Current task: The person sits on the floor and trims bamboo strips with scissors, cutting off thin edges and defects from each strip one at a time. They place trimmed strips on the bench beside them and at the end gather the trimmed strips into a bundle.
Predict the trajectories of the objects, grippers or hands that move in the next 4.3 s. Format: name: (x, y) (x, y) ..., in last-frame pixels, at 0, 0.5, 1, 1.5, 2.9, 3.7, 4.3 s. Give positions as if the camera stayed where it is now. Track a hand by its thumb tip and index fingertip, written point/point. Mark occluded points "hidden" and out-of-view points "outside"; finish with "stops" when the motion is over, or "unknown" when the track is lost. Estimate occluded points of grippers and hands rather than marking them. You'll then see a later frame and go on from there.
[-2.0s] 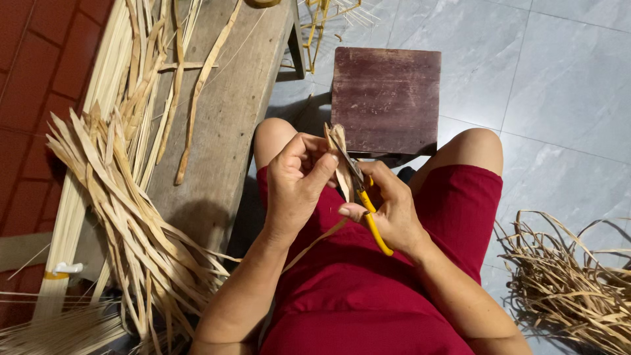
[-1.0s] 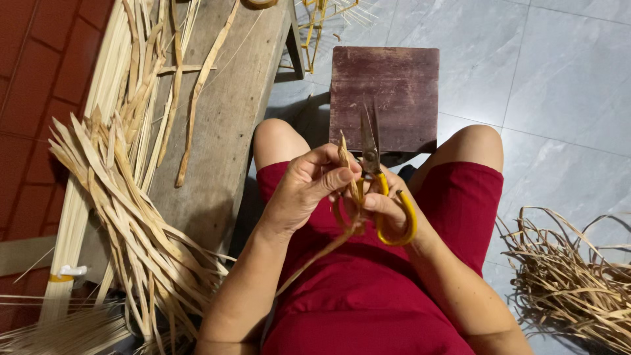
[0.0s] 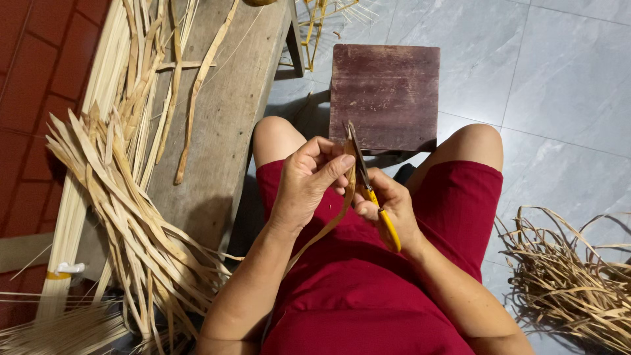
yellow-handled scissors: (369, 187) (379, 172) (403, 143) (388, 157) (414, 167) (416, 173) (407, 177)
long tan bamboo strip: (199, 83) (199, 83) (199, 83) (188, 83) (368, 178) stops
left hand: (346, 159)/(342, 157) (353, 162)/(349, 152) (170, 193)/(170, 177) (181, 177)/(162, 170) (363, 191)/(356, 172) (361, 187)/(356, 176) (366, 183)/(360, 178)
right hand: (358, 208)/(353, 186) (355, 188)/(362, 168) (383, 156)/(387, 130) (371, 168)/(372, 146) (374, 191)/(392, 162) (378, 187)/(397, 159) (374, 181)/(390, 163)

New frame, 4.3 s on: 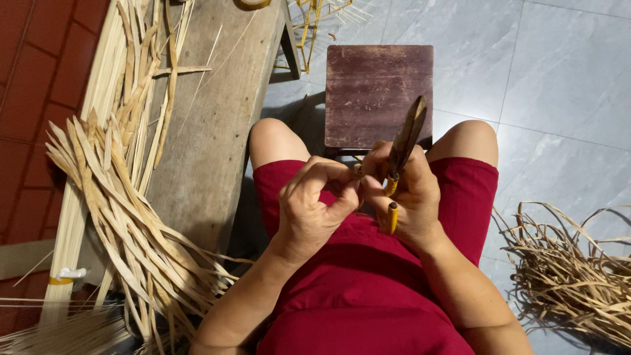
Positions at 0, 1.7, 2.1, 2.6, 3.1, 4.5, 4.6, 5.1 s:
yellow-handled scissors: (395, 173) (605, 149) (478, 103) (442, 123) (425, 151) (382, 164) (386, 162) (376, 181)
long tan bamboo strip: (358, 173) (156, 217) (367, 157) (348, 197) (340, 196) (342, 193) (348, 193) (346, 190)
right hand: (364, 178)/(378, 158) (619, 113)/(617, 112) (433, 119)/(456, 91) (404, 144)/(423, 112) (392, 165)/(408, 126) (357, 186)/(361, 160) (358, 183)/(365, 161) (357, 202)/(359, 164)

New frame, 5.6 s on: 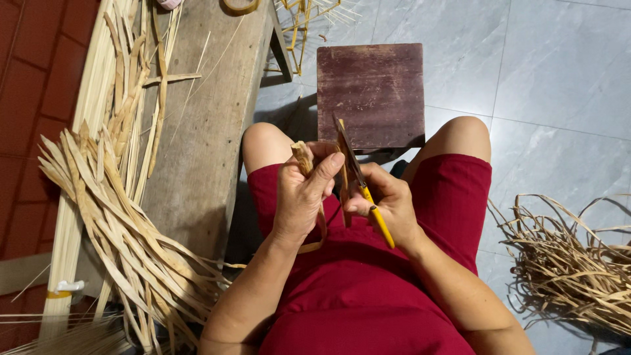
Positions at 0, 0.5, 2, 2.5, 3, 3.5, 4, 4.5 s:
yellow-handled scissors: (363, 185) (378, 171) (422, 125) (408, 129) (363, 182) (359, 183) (368, 173) (368, 167)
long tan bamboo strip: (337, 192) (335, 197) (336, 168) (346, 219) (339, 204) (338, 204) (340, 209) (352, 216)
left hand: (337, 158)/(339, 154) (332, 155)/(333, 154) (347, 167)/(345, 157) (358, 179)/(356, 184) (335, 154)/(335, 156) (335, 158)/(332, 164) (343, 167)/(343, 170) (336, 167)/(349, 166)
right hand: (347, 206)/(347, 177) (349, 186)/(361, 163) (382, 154)/(395, 119) (373, 146)/(386, 123) (339, 203)/(345, 159) (342, 204)/(341, 172) (352, 188)/(352, 170) (353, 192)/(346, 178)

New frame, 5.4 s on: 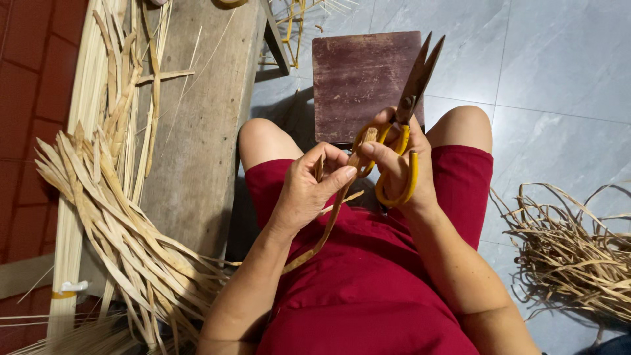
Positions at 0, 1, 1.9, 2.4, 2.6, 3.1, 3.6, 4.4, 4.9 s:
yellow-handled scissors: (402, 123) (354, 180) (351, 169) (386, 142) (382, 140) (373, 132) (362, 130) (356, 129) (358, 123)
long tan bamboo strip: (335, 209) (338, 204) (324, 199) (105, 282) (8, 319) hidden hidden hidden hidden
yellow-brown bamboo strip: (157, 84) (157, 84) (157, 84) (157, 84) (157, 84) (157, 84) (133, 76) (96, 82) (108, 90)
left hand: (351, 170)/(348, 166) (329, 157)/(328, 154) (311, 150)/(313, 146) unknown
right hand: (368, 144)/(379, 120) (341, 197)/(341, 178) (333, 189)/(331, 159) (371, 145)/(372, 137) (370, 143)/(371, 137) (359, 137)/(361, 131) (351, 135)/(353, 131) (344, 132)/(346, 129) (343, 126)/(346, 123)

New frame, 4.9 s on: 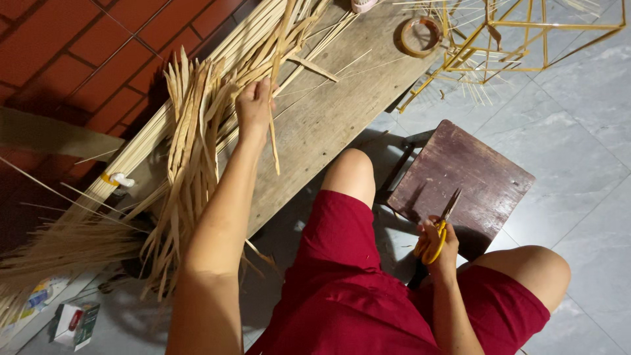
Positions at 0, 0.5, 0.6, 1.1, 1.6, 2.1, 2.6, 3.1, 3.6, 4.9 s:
yellow-handled scissors: (441, 226) (443, 224) (442, 223) (442, 225) (457, 232) (569, 241) (568, 278) (454, 253) (450, 231) (531, 231)
yellow-brown bamboo strip: (276, 64) (300, 68) (299, 70) (325, 71) (407, 100) (460, 194) (432, 255) (426, 266) (433, 277) (475, 265)
left hand: (268, 78)/(279, 86) (293, 100)/(289, 89) (294, 105)/(286, 97) (305, 130)/(306, 128) (305, 176)/(310, 167) (295, 213)/(306, 202) (332, 231)/(339, 222) (431, 273)/(441, 258) (427, 218)/(419, 215) (482, 225)/(482, 197)
right hand: (428, 220)/(430, 216) (430, 218)/(433, 214) (429, 217)/(433, 214) (428, 219)/(432, 214) (441, 231)/(449, 215) (545, 248)/(550, 223) (525, 270)/(550, 254) (421, 265)/(437, 244) (430, 232)/(447, 217) (478, 235)/(508, 214)

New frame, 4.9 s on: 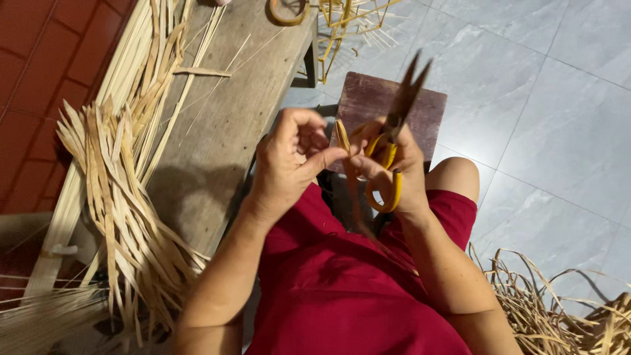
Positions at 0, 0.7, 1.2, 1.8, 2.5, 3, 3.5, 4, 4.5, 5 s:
yellow-handled scissors: (389, 138) (412, 117) (398, 120) (412, 129) (390, 128) (407, 117) (388, 129) (495, 90) (612, 151) (436, 128)
yellow-brown bamboo strip: (353, 187) (372, 173) (368, 173) (373, 166) (374, 188) (354, 182) (353, 182) (354, 127) (145, 146) (338, 189)
left hand: (343, 150)/(327, 125) (353, 132)/(343, 126) (352, 131)/(348, 123) (349, 133)/(346, 127) (355, 141)/(351, 135) (354, 133)/(351, 124) (355, 136)/(347, 130) (258, 129)/(270, 128) outside/(4, 175) (360, 160)/(356, 151)
right hand: (352, 161)/(366, 131) (371, 138)/(389, 102) (363, 128)/(383, 110) (366, 136)/(390, 112) (364, 135)/(381, 110) (368, 138)/(388, 108) (360, 137)/(377, 116) (470, 91)/(482, 80) (584, 132)/(602, 132) (398, 141)/(410, 120)

